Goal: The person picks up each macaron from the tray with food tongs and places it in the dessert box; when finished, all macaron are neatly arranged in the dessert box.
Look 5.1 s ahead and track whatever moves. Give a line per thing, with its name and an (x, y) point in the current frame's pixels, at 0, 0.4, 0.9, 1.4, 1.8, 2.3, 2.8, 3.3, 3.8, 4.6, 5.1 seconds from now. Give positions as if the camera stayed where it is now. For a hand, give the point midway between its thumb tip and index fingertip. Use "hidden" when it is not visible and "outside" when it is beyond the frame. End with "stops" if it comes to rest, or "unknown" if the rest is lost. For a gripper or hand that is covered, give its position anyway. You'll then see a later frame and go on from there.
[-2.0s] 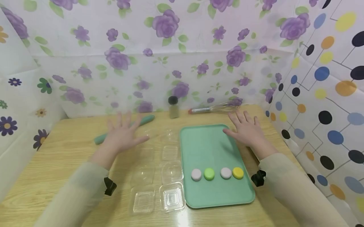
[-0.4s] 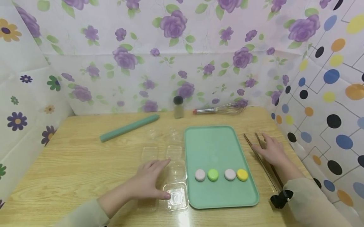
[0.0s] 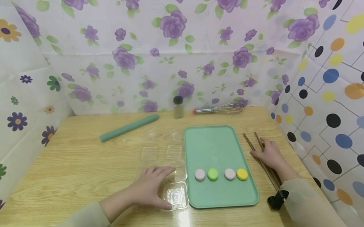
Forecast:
metal food tongs: (269, 163) (269, 162) (269, 160) (272, 164) (281, 171) (286, 174) (283, 172) (252, 176) (222, 184) (216, 186) (216, 187)
yellow macaron: (242, 175) (242, 175) (242, 175) (242, 175) (242, 175) (242, 173) (236, 169) (209, 175) (184, 189) (179, 194) (177, 196)
left hand: (172, 183) (173, 190) (172, 192) stops
right hand: (252, 143) (255, 142) (249, 144) (242, 155) (247, 166) (250, 173) (246, 169) (220, 174) (196, 186) (191, 191) (191, 190)

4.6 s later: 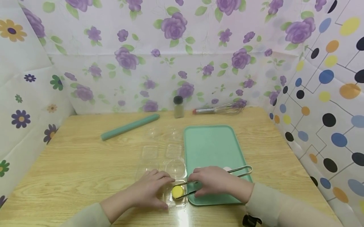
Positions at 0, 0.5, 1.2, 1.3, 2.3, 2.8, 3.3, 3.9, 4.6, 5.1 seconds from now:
metal food tongs: (214, 180) (214, 181) (224, 178) (228, 177) (258, 167) (267, 170) (267, 169) (251, 155) (223, 143) (213, 144)
pale pink macaron: (227, 170) (227, 170) (227, 170) (227, 170) (227, 170) (227, 170) (227, 170) (212, 153) (189, 143) (180, 142)
left hand: (170, 191) (170, 191) (169, 187) (169, 183) (168, 149) (168, 146) stops
right hand: (190, 188) (190, 188) (199, 182) (202, 180) (229, 166) (237, 170) (237, 171) (223, 155) (199, 143) (188, 144)

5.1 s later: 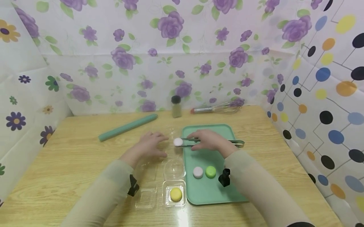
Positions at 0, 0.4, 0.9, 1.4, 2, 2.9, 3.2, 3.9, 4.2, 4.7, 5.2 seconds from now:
metal food tongs: (211, 143) (207, 144) (205, 143) (204, 141) (207, 142) (237, 152) (242, 157) (247, 166) (246, 167) (245, 166) (242, 161)
pale pink macaron: (178, 142) (175, 145) (173, 146) stops
green macaron: (210, 172) (210, 172) (210, 172) (210, 172) (210, 172) (210, 172) (210, 172) (210, 172) (210, 171) (209, 168) (206, 163)
left hand: (167, 145) (167, 145) (167, 146) (167, 146) (167, 145) (157, 144) (150, 143) (145, 145) stops
right hand: (187, 143) (183, 145) (182, 146) (182, 146) (183, 145) (210, 154) (215, 159) (219, 170) (219, 171) (217, 169) (215, 163)

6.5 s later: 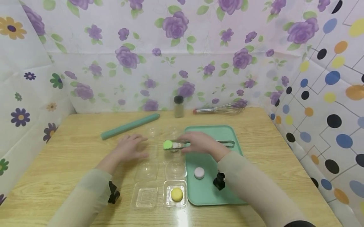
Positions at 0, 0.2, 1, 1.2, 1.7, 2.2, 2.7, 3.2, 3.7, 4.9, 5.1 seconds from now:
metal food tongs: (201, 144) (195, 143) (182, 144) (181, 144) (180, 144) (179, 144) (179, 145) (186, 144) (210, 147) (236, 160) (236, 161)
green macaron: (168, 145) (163, 143) (151, 147) stops
right hand: (176, 146) (171, 145) (160, 147) (160, 147) (159, 147) (158, 148) (158, 148) (162, 144) (185, 146) (210, 160) (210, 162)

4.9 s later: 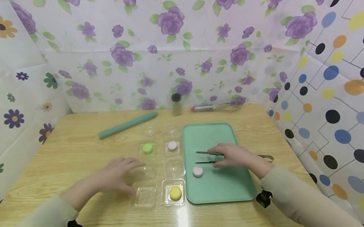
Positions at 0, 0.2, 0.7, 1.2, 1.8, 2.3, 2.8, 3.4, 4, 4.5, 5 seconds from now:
metal food tongs: (234, 158) (234, 159) (234, 163) (234, 165) (234, 165) (232, 161) (219, 162) (192, 170) (183, 178) stops
pale pink macaron: (198, 171) (198, 171) (198, 171) (198, 171) (198, 170) (196, 166) (183, 168) (157, 185) (147, 193) (146, 194) (142, 197)
left hand: (140, 177) (141, 186) (142, 196) (141, 198) (143, 193) stops
right hand: (208, 158) (208, 160) (208, 165) (208, 169) (208, 168) (206, 164) (194, 166) (170, 178) (159, 187) stops

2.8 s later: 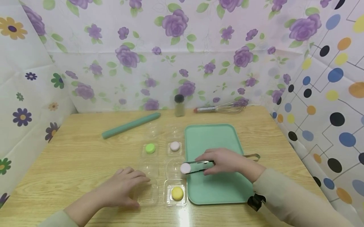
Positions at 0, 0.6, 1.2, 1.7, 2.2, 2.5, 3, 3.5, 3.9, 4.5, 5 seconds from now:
metal food tongs: (222, 163) (194, 170) (185, 178) (184, 179) (185, 180) (189, 178) (204, 171) (231, 163) (247, 159) (260, 159) (265, 162)
pale pink macaron: (185, 168) (160, 184) (150, 192) (148, 194) (145, 196) stops
left hand: (144, 191) (144, 191) (144, 191) (144, 191) (144, 191) (144, 191) (144, 189) (151, 178) (157, 170) (161, 167) (160, 167)
right hand: (197, 166) (172, 178) (162, 186) (160, 189) (161, 188) (165, 184) (180, 172) (204, 157) (223, 148) (241, 141) (245, 142)

